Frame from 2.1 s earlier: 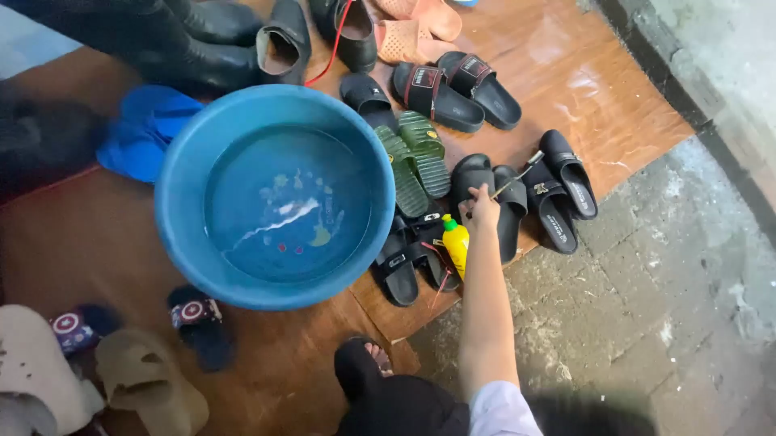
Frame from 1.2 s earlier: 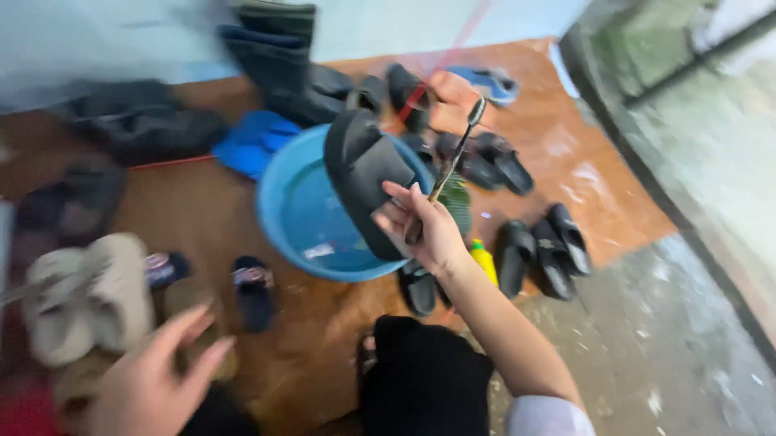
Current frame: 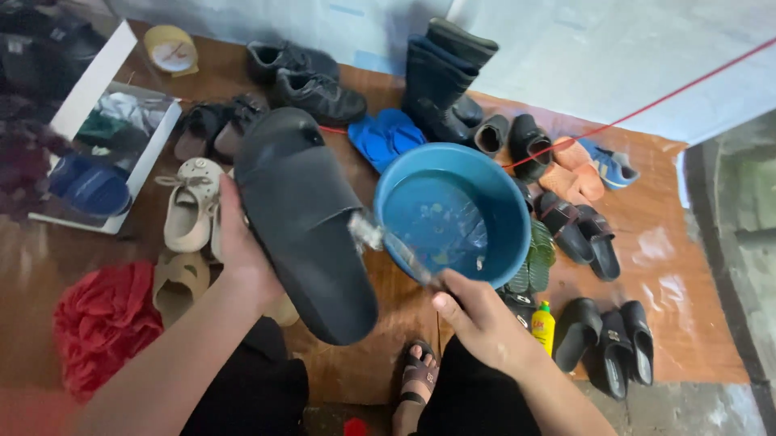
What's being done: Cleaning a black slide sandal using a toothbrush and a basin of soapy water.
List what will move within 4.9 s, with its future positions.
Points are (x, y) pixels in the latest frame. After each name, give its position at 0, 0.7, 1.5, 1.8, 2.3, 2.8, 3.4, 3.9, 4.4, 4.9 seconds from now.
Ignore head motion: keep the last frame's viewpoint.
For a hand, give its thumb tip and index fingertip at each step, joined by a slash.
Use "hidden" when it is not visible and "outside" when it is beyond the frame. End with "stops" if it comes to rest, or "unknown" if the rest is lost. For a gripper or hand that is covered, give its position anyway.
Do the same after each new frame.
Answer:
black slide sandal: (303, 224) (311, 236) (308, 233) (308, 230) (301, 225) (295, 224) (290, 219) (287, 212) (291, 214) (292, 216)
toothbrush: (410, 260) (358, 298) (361, 300) (365, 296) (382, 287) (366, 304) (372, 305) (381, 301) (395, 284) (401, 268)
left hand: (219, 178)/(293, 170) (227, 192)/(291, 185) (222, 190)/(286, 176) (227, 189)/(282, 173) (215, 190)/(253, 174) (208, 188)/(273, 173) (196, 189)/(257, 172) stops
right hand: (434, 298)/(435, 299) (407, 336)/(380, 295) (413, 332)/(388, 292) (415, 330)/(393, 285) (423, 330)/(398, 288) (423, 339)/(392, 297) (425, 341)/(399, 298) (431, 329)/(406, 291) (437, 320)/(413, 280) (438, 315)/(413, 280)

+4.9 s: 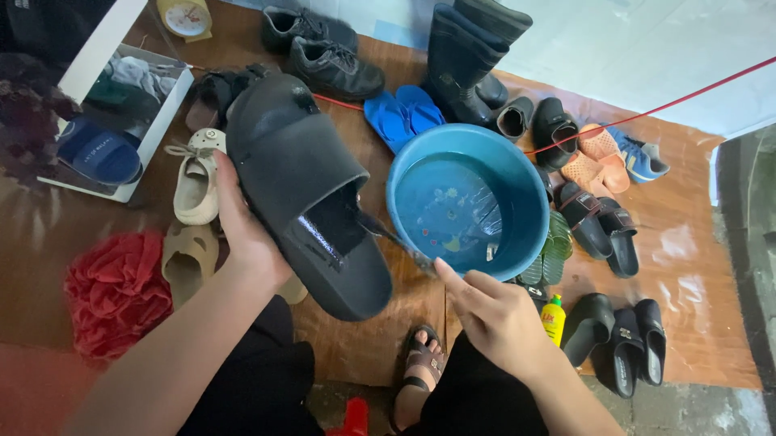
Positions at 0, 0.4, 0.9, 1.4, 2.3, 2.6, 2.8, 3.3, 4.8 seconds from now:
black slide sandal: (307, 196) (302, 198) (295, 196) (322, 211) (278, 184) (275, 176) (273, 174) (289, 184) (289, 190)
toothbrush: (418, 257) (403, 309) (398, 312) (376, 290) (406, 320) (416, 310) (422, 302) (424, 291) (422, 266)
left hand: (212, 165)/(273, 141) (202, 168)/(272, 149) (197, 169)/(252, 143) (231, 179)/(290, 158) (169, 160)/(228, 137) (171, 155)/(227, 128) (173, 153)/(225, 124) (198, 149)/(261, 129) (193, 165)/(257, 138)
right hand: (455, 307)/(431, 270) (455, 343)/(418, 310) (446, 345)/(414, 309) (418, 337)/(390, 294) (458, 352)/(420, 322) (472, 340)/(432, 310) (476, 332)/(436, 304) (478, 326)/(439, 289) (457, 299)/(440, 272)

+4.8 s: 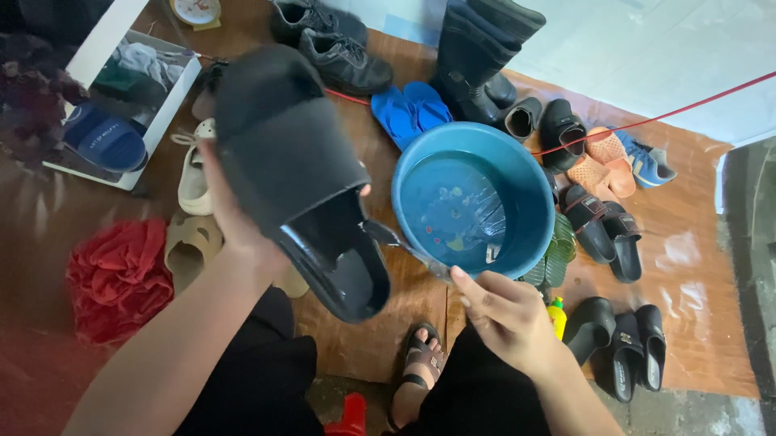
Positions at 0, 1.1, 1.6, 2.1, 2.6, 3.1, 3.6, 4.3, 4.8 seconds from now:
black slide sandal: (299, 182) (268, 165) (259, 159) (266, 163) (263, 165) (255, 159) (246, 147) (249, 156) (326, 189)
toothbrush: (430, 263) (390, 298) (384, 298) (396, 278) (403, 268) (404, 276) (390, 291) (406, 272) (414, 235)
left hand: (204, 152)/(269, 127) (168, 155)/(225, 116) (163, 154)/(215, 111) (164, 160)/(215, 112) (157, 158)/(210, 106) (150, 161)/(203, 109) (139, 160)/(184, 106) (144, 158)/(192, 110) (245, 151)/(299, 137)
right hand: (464, 297)/(449, 269) (422, 331)/(403, 295) (416, 337)/(394, 298) (428, 320)/(415, 278) (429, 309)/(428, 271) (437, 318)/(425, 279) (416, 332)/(398, 290) (436, 299)/(420, 271) (441, 279)/(427, 241)

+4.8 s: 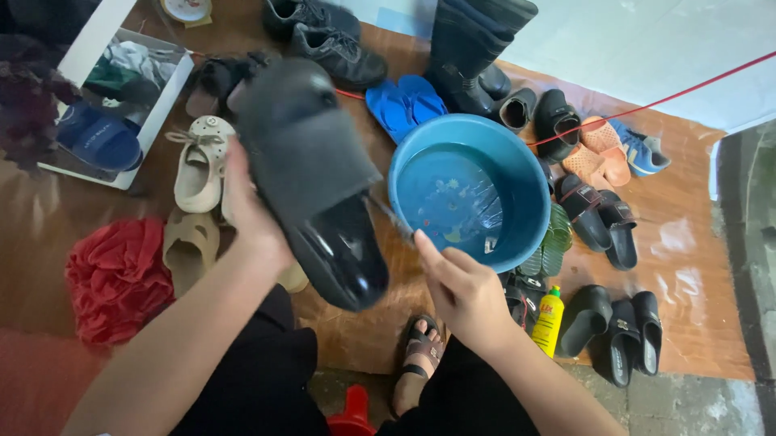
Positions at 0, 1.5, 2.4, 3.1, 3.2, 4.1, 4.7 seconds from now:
black slide sandal: (312, 182) (338, 200) (337, 211) (376, 240) (373, 240) (350, 220) (339, 214)
toothbrush: (403, 225) (403, 213) (380, 265) (422, 219) (421, 220) (390, 248) (374, 262)
left hand: (223, 145)/(282, 129) (265, 148)/(314, 143) (271, 148)/(304, 150) (320, 166)/(339, 176) (320, 161)/(345, 172) (282, 166)/(331, 163) (251, 210)/(311, 174)
right hand: (431, 269)/(415, 231) (426, 266)/(417, 219) (431, 321)/(402, 267) (434, 249)/(425, 218) (436, 254)/(427, 218) (425, 294)/(407, 248) (397, 295)/(393, 249)

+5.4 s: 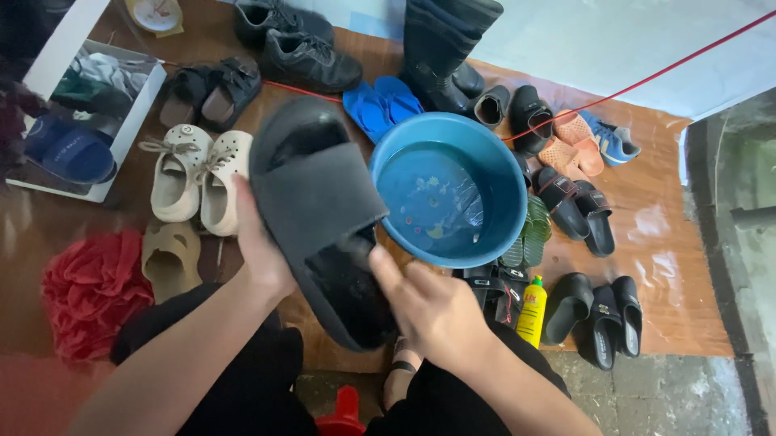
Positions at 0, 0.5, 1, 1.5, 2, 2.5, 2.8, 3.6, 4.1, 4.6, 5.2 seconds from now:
black slide sandal: (324, 222) (335, 232) (336, 236) (325, 221) (316, 215) (338, 233) (339, 231) (312, 204) stops
toothbrush: (361, 248) (373, 237) (382, 234) (380, 257) (398, 233) (389, 217) (387, 211) (381, 235) (408, 221) (411, 219) (380, 243)
left hand: (231, 185)/(296, 168) (262, 172)/(308, 172) (270, 169)/(308, 182) (251, 165)/(293, 166) (242, 144)/(274, 163) (272, 156)/(280, 179) (273, 156)/(281, 180) (241, 128)/(275, 148) (245, 130)/(278, 145) (249, 128)/(270, 148) (256, 157)/(289, 155)
right hand: (397, 291)/(377, 246) (406, 287)/(387, 244) (422, 292)/(393, 241) (422, 296)/(398, 257) (428, 264)/(406, 237) (411, 251)/(397, 217) (411, 242)/(394, 207) (408, 269)/(390, 239) (427, 243)/(420, 227) (430, 243)/(431, 238) (414, 275)/(406, 258)

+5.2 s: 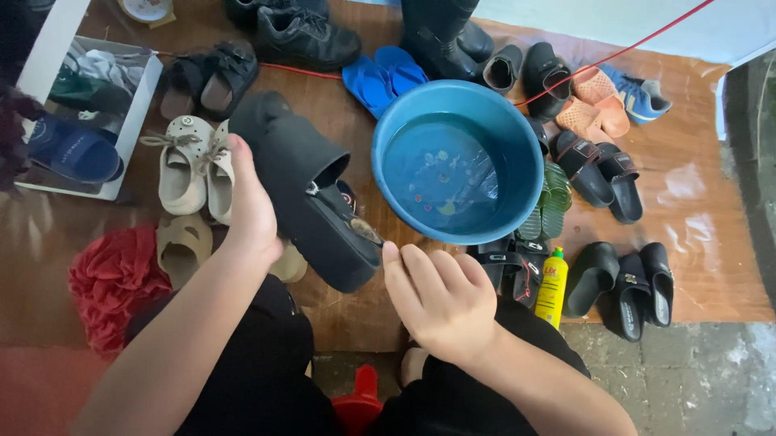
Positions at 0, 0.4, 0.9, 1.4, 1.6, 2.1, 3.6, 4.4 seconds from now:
black slide sandal: (304, 190) (312, 188) (302, 182) (290, 182) (288, 179) (257, 172) (265, 184) (296, 210)
toothbrush: (363, 228) (390, 203) (414, 183) (407, 198) (397, 202) (446, 196) (478, 191) (482, 151)
left hand: (229, 143)/(271, 139) (235, 140)/(285, 136) (218, 102)/(258, 129) (187, 118)/(244, 120) (183, 123)/(239, 125) (170, 135)/(228, 127) (168, 117)/(207, 119) (201, 133)/(284, 128)
right hand: (402, 259)/(391, 242) (424, 229)/(426, 214) (442, 204)/(445, 200) (431, 216)/(431, 224) (423, 223)/(425, 231) (469, 218)/(466, 214) (493, 212)/(492, 218) (504, 183)/(501, 173)

